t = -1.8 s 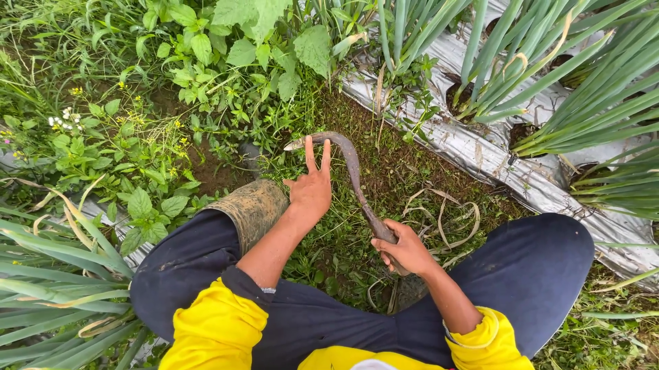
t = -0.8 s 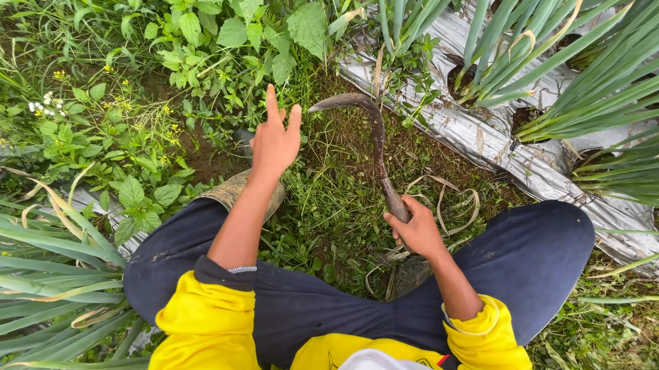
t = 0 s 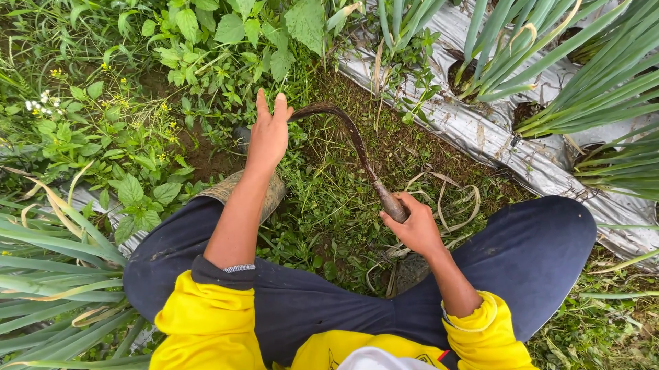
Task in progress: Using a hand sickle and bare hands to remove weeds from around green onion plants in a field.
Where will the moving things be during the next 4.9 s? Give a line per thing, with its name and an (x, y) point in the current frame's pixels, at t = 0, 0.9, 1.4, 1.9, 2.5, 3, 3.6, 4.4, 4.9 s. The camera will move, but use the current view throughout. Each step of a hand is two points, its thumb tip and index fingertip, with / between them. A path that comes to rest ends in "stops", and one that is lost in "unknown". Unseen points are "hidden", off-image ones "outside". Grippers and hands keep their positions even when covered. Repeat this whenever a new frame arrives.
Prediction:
curved hand sickle with wooden handle: (368, 168) (360, 166) (379, 167) (370, 164) (357, 169) (358, 169) (362, 160) (351, 184) (356, 183)
left hand: (281, 95)/(261, 94) (281, 121)/(295, 87) (364, 166)/(388, 141) (341, 147)/(347, 107) (297, 114)/(290, 75) (278, 105)/(273, 73) (268, 91)/(270, 98) (283, 102)/(272, 122) (276, 97)/(267, 120)
right hand: (385, 216)/(389, 203) (399, 209)/(404, 193) (399, 205)/(409, 191) (394, 209)/(405, 192) (390, 216)/(396, 198) (384, 218)/(389, 200) (398, 213)/(403, 195) (400, 218)/(401, 200) (403, 217)/(404, 201)

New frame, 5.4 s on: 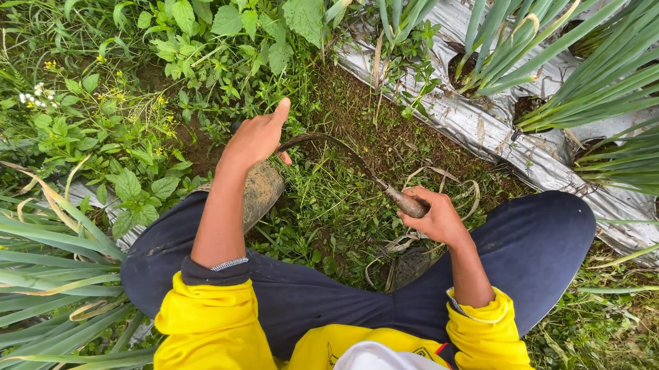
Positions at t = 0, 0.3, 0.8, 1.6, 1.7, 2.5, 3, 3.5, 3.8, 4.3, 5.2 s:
curved hand sickle with wooden handle: (362, 164) (362, 164) (370, 159) (394, 156) (399, 155) (501, 181) (442, 174) (518, 162) (543, 103) (519, 72) (504, 84)
left hand: (290, 100)/(286, 122) (290, 100)/(290, 126) (261, 84)/(261, 103) (277, 100)/(264, 94) (281, 103)/(268, 94) (378, 140)/(375, 103) (386, 144)/(381, 108) (421, 131)/(415, 87) (419, 120)/(417, 73) (394, 79)/(389, 56) (369, 87)/(370, 81)
right hand: (402, 216)/(402, 199) (401, 216)/(401, 199) (406, 210)/(410, 192) (402, 203)/(409, 196) (402, 203)/(411, 196) (470, 222)/(483, 214) (442, 214)/(447, 213) (481, 202)/(492, 196) (506, 150)/(522, 138) (482, 130)/(511, 114) (413, 163)/(416, 169)

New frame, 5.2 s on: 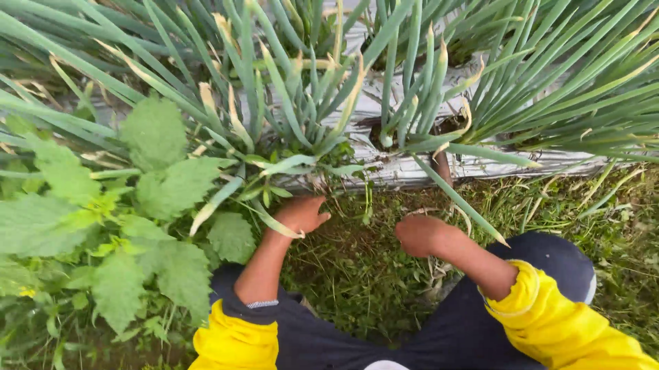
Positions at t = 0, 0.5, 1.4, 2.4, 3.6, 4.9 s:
left hand: (329, 215)/(322, 200) (309, 202)/(299, 192) (304, 176)/(297, 175) (297, 211)/(294, 204) (314, 224)/(299, 201) (304, 185)/(306, 179)
right hand: (408, 247)/(413, 248) (380, 237)/(383, 236) (347, 198)/(313, 180) (347, 193)/(316, 166) (348, 198)/(342, 195) (337, 205)/(321, 178)

